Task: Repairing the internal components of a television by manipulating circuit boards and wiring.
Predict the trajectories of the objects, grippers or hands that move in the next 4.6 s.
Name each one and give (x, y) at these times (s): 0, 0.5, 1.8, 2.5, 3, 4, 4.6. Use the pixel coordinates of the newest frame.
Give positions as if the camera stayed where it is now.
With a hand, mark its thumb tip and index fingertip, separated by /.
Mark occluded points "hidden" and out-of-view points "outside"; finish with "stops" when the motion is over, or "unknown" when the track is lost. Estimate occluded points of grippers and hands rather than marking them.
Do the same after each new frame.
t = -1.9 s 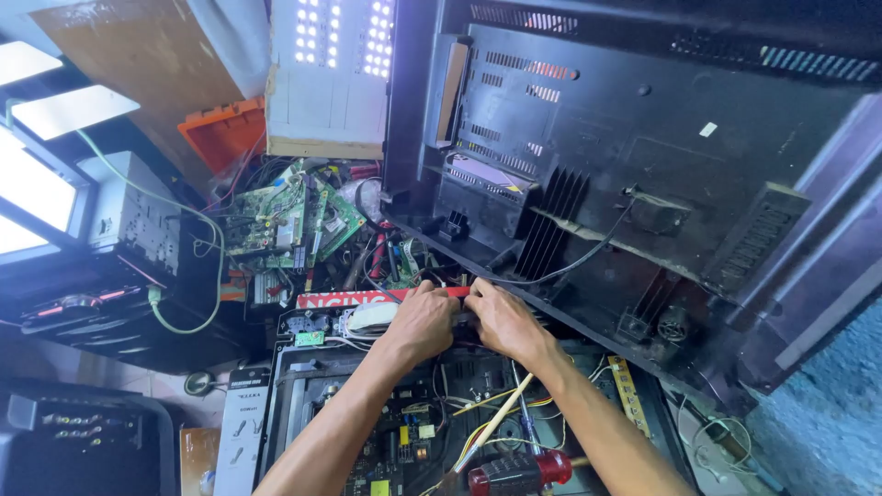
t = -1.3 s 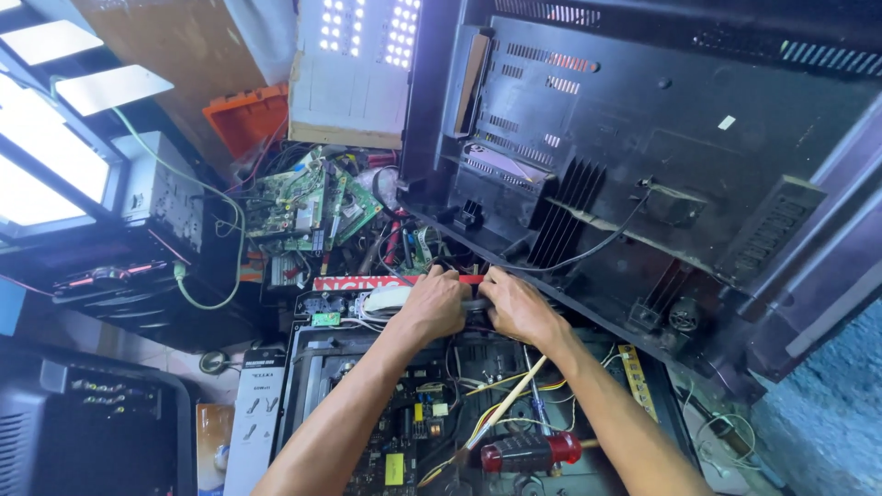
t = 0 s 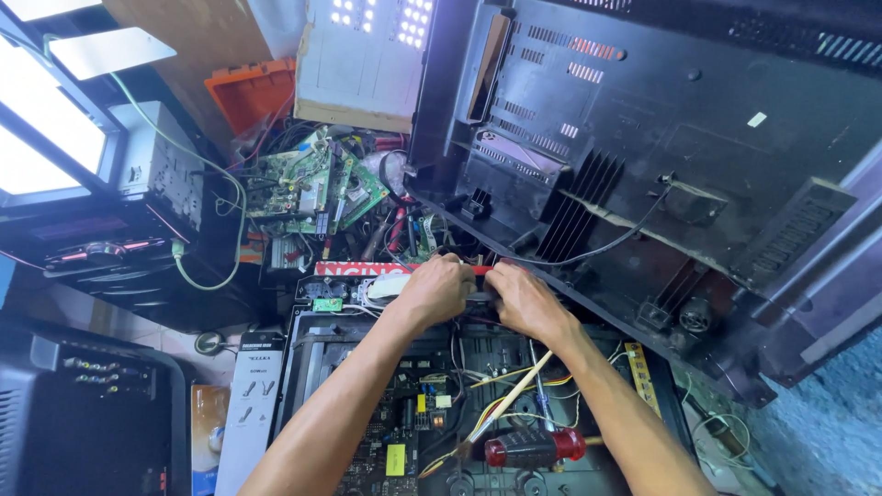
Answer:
left hand: (470, 287)/(471, 287) (447, 288)/(462, 270) (456, 307)/(460, 295) (465, 295)/(464, 295) stops

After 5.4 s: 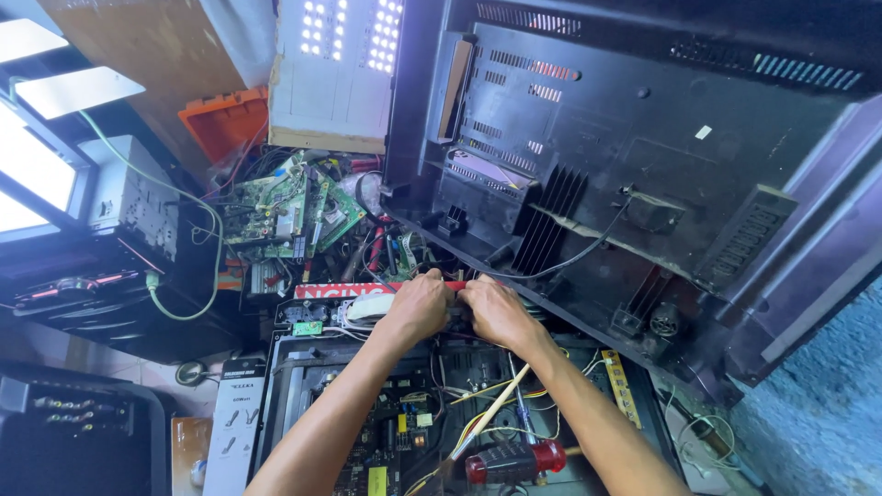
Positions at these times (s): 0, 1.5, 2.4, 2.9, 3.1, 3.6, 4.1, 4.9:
left hand: (441, 317)/(445, 311) (439, 307)/(447, 298) (428, 290)/(428, 297) (429, 292)/(428, 299) (431, 289)/(428, 299) (428, 291)/(428, 301) (438, 307)/(432, 306) (436, 311)/(429, 296)

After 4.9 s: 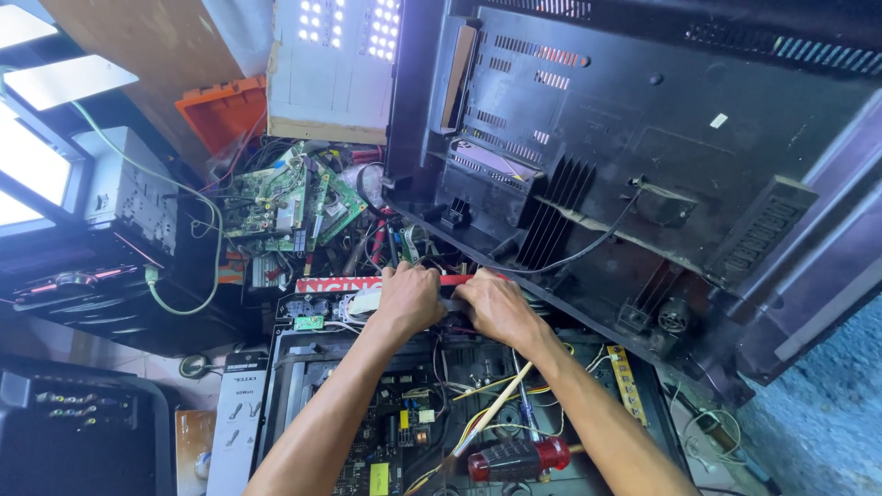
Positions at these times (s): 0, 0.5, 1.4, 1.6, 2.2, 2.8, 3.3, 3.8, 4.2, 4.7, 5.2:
left hand: (438, 305)/(431, 290) (437, 305)/(434, 290) (436, 299)/(434, 289) (440, 301)/(436, 291) (439, 303)/(430, 284) (439, 279)/(434, 284) (443, 278)/(434, 266) (435, 289)/(436, 275) (440, 301)/(433, 298) (442, 305)/(432, 290) (440, 306)/(433, 290)
right hand: (470, 305)/(466, 305) (476, 298)/(471, 298) (484, 297)/(478, 296) (486, 299)/(480, 297) (483, 301)/(477, 298) (482, 299)/(472, 297) (477, 297)/(473, 292) (488, 303)/(477, 300) stops

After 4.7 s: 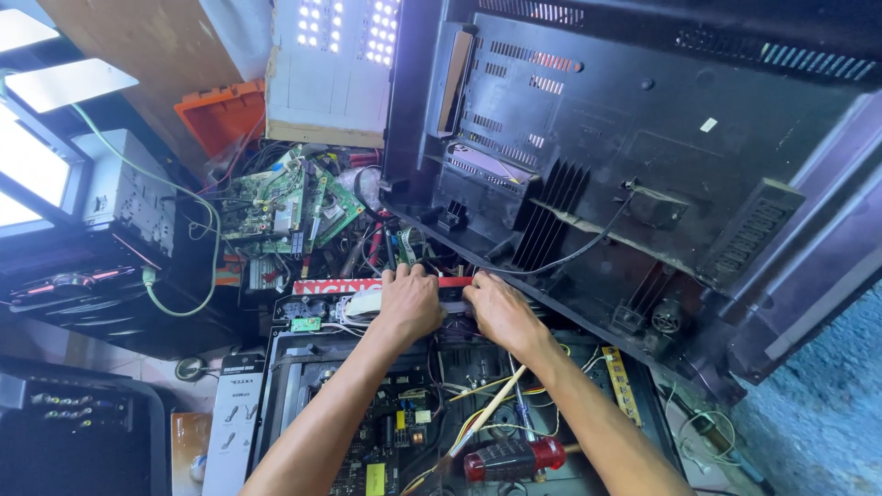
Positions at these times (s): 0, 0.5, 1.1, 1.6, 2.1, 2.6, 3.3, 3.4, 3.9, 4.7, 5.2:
right hand: (481, 306)/(473, 305) (482, 305)/(473, 305) (482, 304)/(472, 302) (480, 305)/(473, 305) (481, 303)/(472, 303) (480, 301)/(471, 303) (481, 300)/(469, 299) (481, 302)/(470, 301) (482, 302)/(470, 303) (460, 304)/(466, 297) (468, 301)/(471, 299)

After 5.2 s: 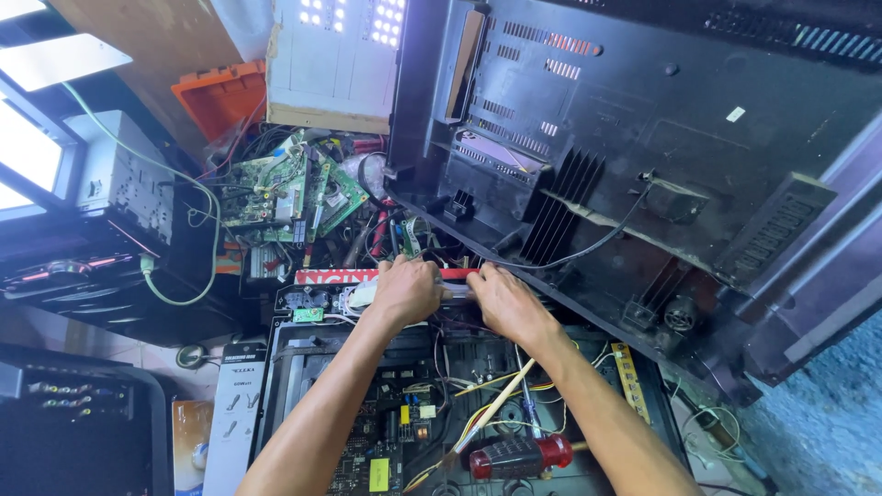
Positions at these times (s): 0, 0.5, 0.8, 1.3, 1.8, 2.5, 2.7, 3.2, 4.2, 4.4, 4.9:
left hand: (440, 292)/(434, 285) (436, 292)/(435, 285) (440, 289)/(435, 286) (441, 280)/(433, 287) (442, 279)/(433, 287) (443, 264)/(433, 288) (443, 262)/(432, 288) (443, 273)/(440, 273) (434, 268)/(442, 265) stops
right hand: (474, 294)/(477, 292) (471, 302)/(475, 291) (466, 300)/(476, 288) (472, 298)/(474, 284) (473, 297)/(473, 284) (467, 292)/(464, 277) (466, 287)/(463, 274) (465, 300)/(469, 286) (466, 302)/(461, 288) (466, 303)/(458, 283) (468, 282)/(457, 267)

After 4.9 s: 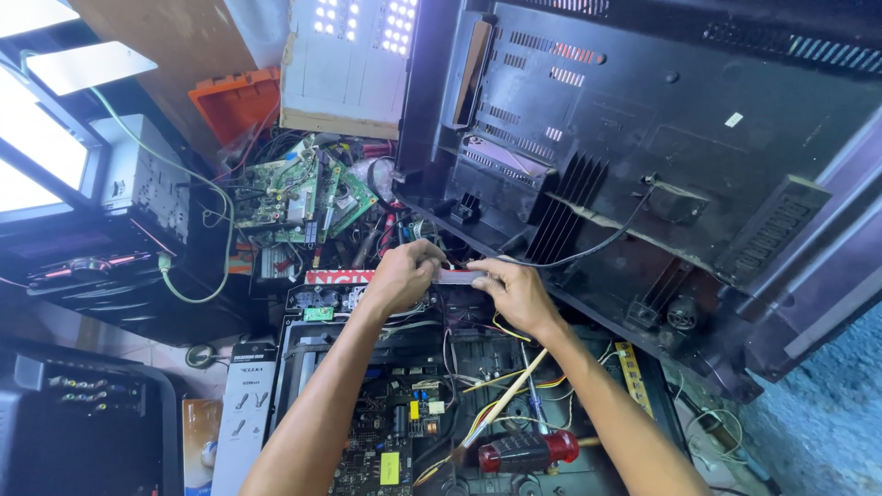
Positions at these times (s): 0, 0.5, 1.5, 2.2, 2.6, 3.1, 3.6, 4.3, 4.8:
left hand: (436, 265)/(449, 259) (436, 267)/(446, 263) (436, 270)/(447, 267) (450, 277)/(447, 267) (451, 277)/(448, 271) (452, 276)/(450, 275) (446, 264)/(441, 292) (450, 268)/(449, 279) (454, 284)/(456, 275)
right hand: (475, 280)/(464, 266) (479, 280)/(470, 264) (479, 285)/(468, 273) (476, 281)/(470, 256) (470, 285)/(466, 255) (466, 286)/(466, 257) (475, 268)/(466, 261) (475, 279)/(464, 262) (473, 299)/(464, 278)

